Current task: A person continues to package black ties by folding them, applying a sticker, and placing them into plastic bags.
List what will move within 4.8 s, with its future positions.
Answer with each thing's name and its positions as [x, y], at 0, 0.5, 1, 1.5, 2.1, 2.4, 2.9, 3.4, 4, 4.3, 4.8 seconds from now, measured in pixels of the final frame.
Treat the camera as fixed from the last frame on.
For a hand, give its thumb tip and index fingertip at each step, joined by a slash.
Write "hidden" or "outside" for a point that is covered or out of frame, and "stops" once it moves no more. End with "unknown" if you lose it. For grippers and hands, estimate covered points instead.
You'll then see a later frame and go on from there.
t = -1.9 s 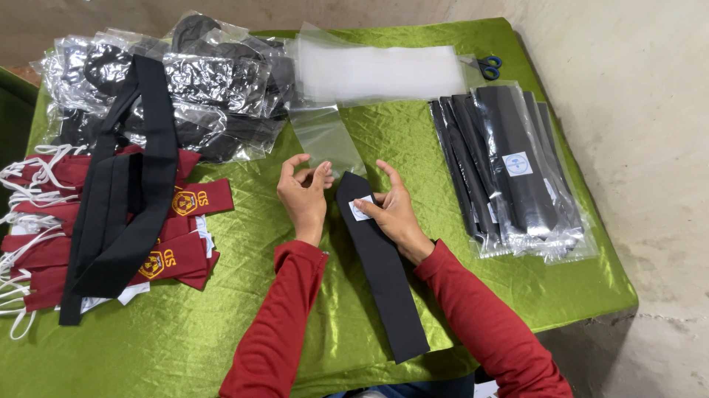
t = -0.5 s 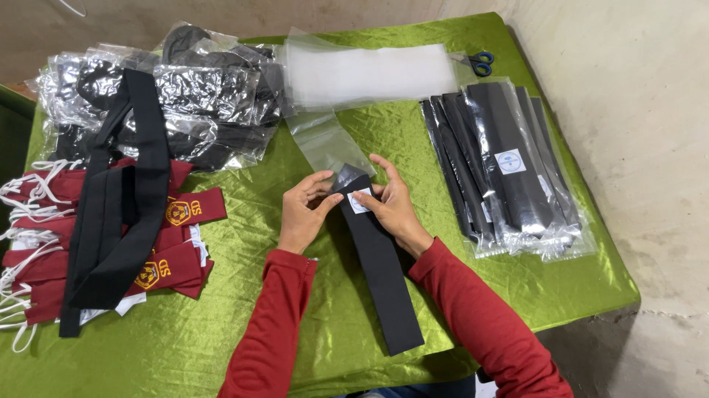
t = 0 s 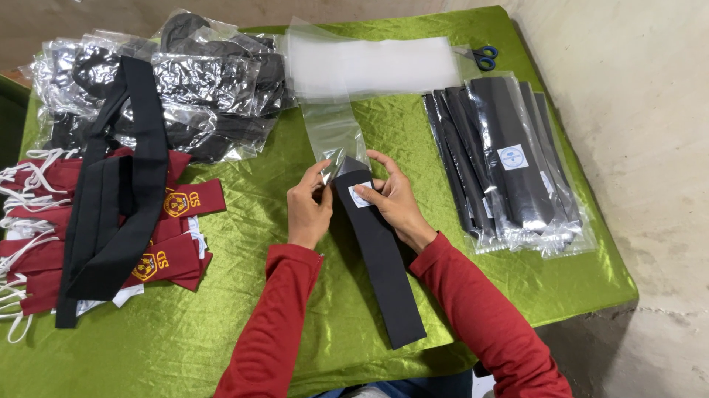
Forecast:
folded black tie with sticker: [380, 254] [375, 249] [376, 250] [375, 250] [377, 230] [359, 177] [352, 150] [369, 189] [350, 203] stops
clear plastic bag: [333, 135] [331, 135] [336, 133] [343, 135] [343, 136] [344, 147] [347, 148] [368, 186] [347, 200] stops
left hand: [328, 186]/[330, 161] [333, 188]/[331, 156] [328, 179]/[328, 161] [342, 184]/[309, 150] [338, 196]/[321, 164] [340, 205]/[321, 170] [347, 193]/[323, 168] [340, 225]/[329, 201] [352, 289]/[353, 262] [349, 295]/[352, 268] [345, 293]/[348, 267]
right hand: [357, 188]/[368, 154] [358, 182]/[380, 149] [352, 184]/[366, 153] [359, 195]/[375, 158] [390, 317]/[389, 292] [371, 248]/[374, 216] [368, 215]/[369, 215] [361, 213]/[359, 206] [335, 260]/[316, 238] [334, 187]/[323, 160] [357, 132]/[351, 116]

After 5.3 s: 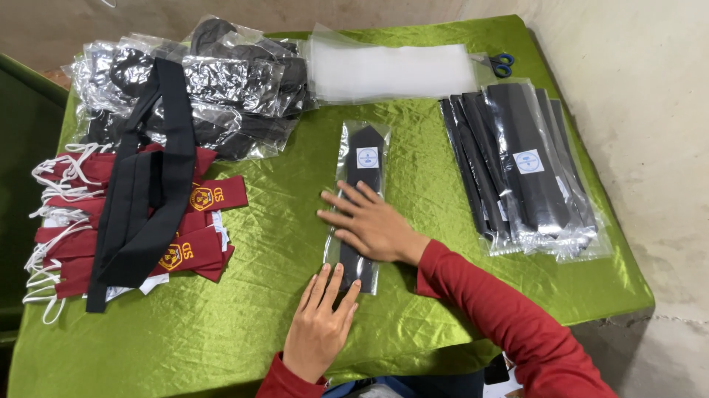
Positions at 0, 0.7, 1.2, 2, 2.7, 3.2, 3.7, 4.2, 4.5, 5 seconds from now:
right hand: [334, 237]/[317, 214] [345, 196]/[345, 163] [333, 234]/[323, 203] [338, 158]/[342, 132] [356, 199]/[346, 187] unknown

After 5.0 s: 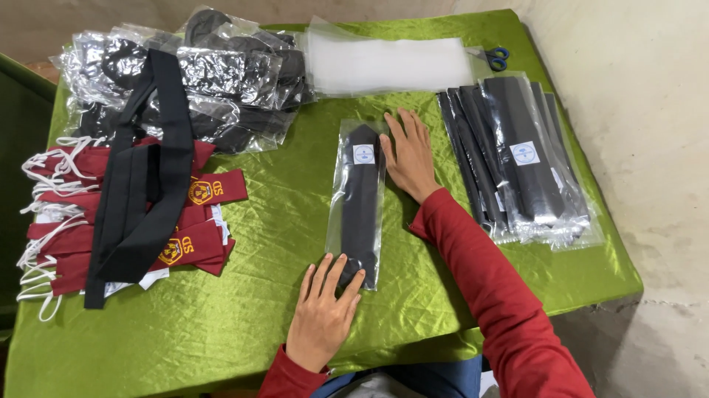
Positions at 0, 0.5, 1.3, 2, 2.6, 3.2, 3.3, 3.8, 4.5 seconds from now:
folded black tie with sticker: [359, 207] [355, 217] [362, 181] [370, 178] [456, 160] [555, 152] [552, 155] [549, 159] [544, 164]
clear plastic bag: [356, 205] [352, 214] [362, 186] [371, 181] [461, 161] [557, 156] [555, 159] [552, 162] [547, 167]
left hand: [355, 295]/[364, 271] [345, 267]/[353, 260] [347, 157]/[350, 139] [356, 164]/[342, 139] [355, 167]/[340, 140] [362, 166]/[362, 154] [364, 167]/[365, 155] [365, 171]/[368, 161] [362, 172]/[365, 163]
right hand: [383, 138]/[387, 118] [366, 242]/[338, 211] [363, 158]/[383, 126] [372, 158]/[377, 135] [470, 140]/[466, 137] [535, 138]/[551, 110] [519, 150]/[532, 123] [546, 147]/[546, 129] [554, 134]/[551, 115]

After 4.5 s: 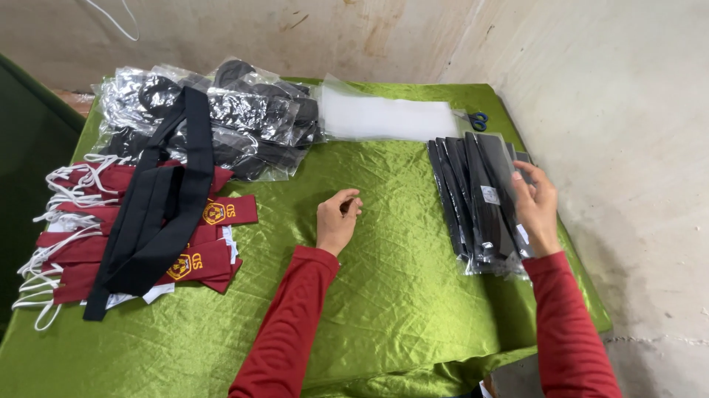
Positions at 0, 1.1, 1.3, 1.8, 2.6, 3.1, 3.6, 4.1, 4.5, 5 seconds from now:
long unfolded black tie: [158, 205] [151, 208] [182, 227] [285, 235] [321, 225] [320, 227] [320, 228] [307, 220] [313, 220] [348, 231]
left hand: [355, 202]/[359, 194] [193, 187]/[181, 179] [273, 176]/[277, 174] [353, 200]/[345, 201] [373, 212]/[361, 225] [372, 213]/[355, 190] [362, 232]/[363, 193] [348, 211]/[353, 213] [367, 234]/[355, 240] [342, 201]/[351, 208]
right hand: [514, 178]/[511, 163] [333, 228]/[335, 239] [339, 216]/[337, 231] [367, 193]/[363, 191] [370, 191]/[361, 192] [350, 209]/[349, 198] [381, 183]/[383, 179] [353, 199]/[347, 215] [369, 196]/[367, 190] [361, 197]/[347, 204]

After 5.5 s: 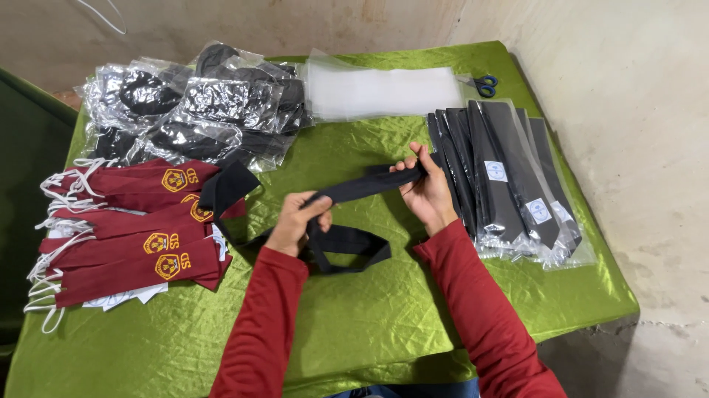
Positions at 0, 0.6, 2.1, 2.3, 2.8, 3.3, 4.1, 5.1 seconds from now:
long unfolded black tie: [327, 238] [284, 224] [255, 234] [266, 231] [262, 202] [249, 208] [234, 223] [247, 209]
left hand: [326, 197]/[326, 210] [389, 213]/[399, 230] [313, 182]/[323, 180] [348, 191]/[364, 214] [243, 184]/[257, 175] [282, 196]/[273, 173] [246, 209]/[242, 188] [254, 198]/[283, 170]
right hand: [424, 147]/[411, 146] [429, 147]/[384, 144] [391, 163]/[376, 179] [383, 177]/[369, 190] [383, 173]/[382, 166] [377, 170]/[393, 138] [310, 240]/[304, 203] [382, 198]/[374, 202]

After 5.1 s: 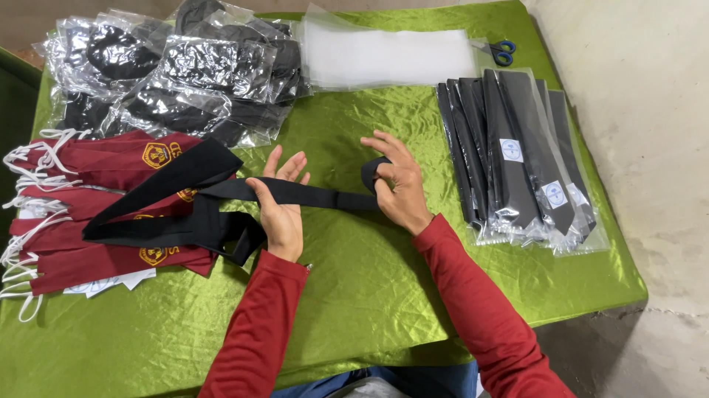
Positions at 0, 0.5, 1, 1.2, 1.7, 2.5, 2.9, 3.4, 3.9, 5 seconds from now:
long unfolded black tie: [238, 192] [245, 191] [249, 190] [255, 198] [258, 195] [278, 202] [283, 197] [285, 191] [315, 180] [320, 171]
left hand: [246, 180]/[277, 148] [285, 173]/[322, 149] [277, 171]/[291, 151] [270, 168]/[285, 150] [260, 172]/[266, 159] [304, 182]/[299, 164] [296, 177]/[302, 161] [296, 174]/[305, 160] [282, 176]/[289, 154] [277, 169]/[288, 148]
right hand: [386, 180]/[378, 184] [337, 201]/[344, 187] [341, 181]/[344, 181] [380, 147]/[380, 142] [374, 161]/[378, 141] [383, 153]/[393, 129] [348, 184]/[339, 173] [325, 213]/[299, 176] [365, 177]/[347, 168] [383, 171]/[360, 140]

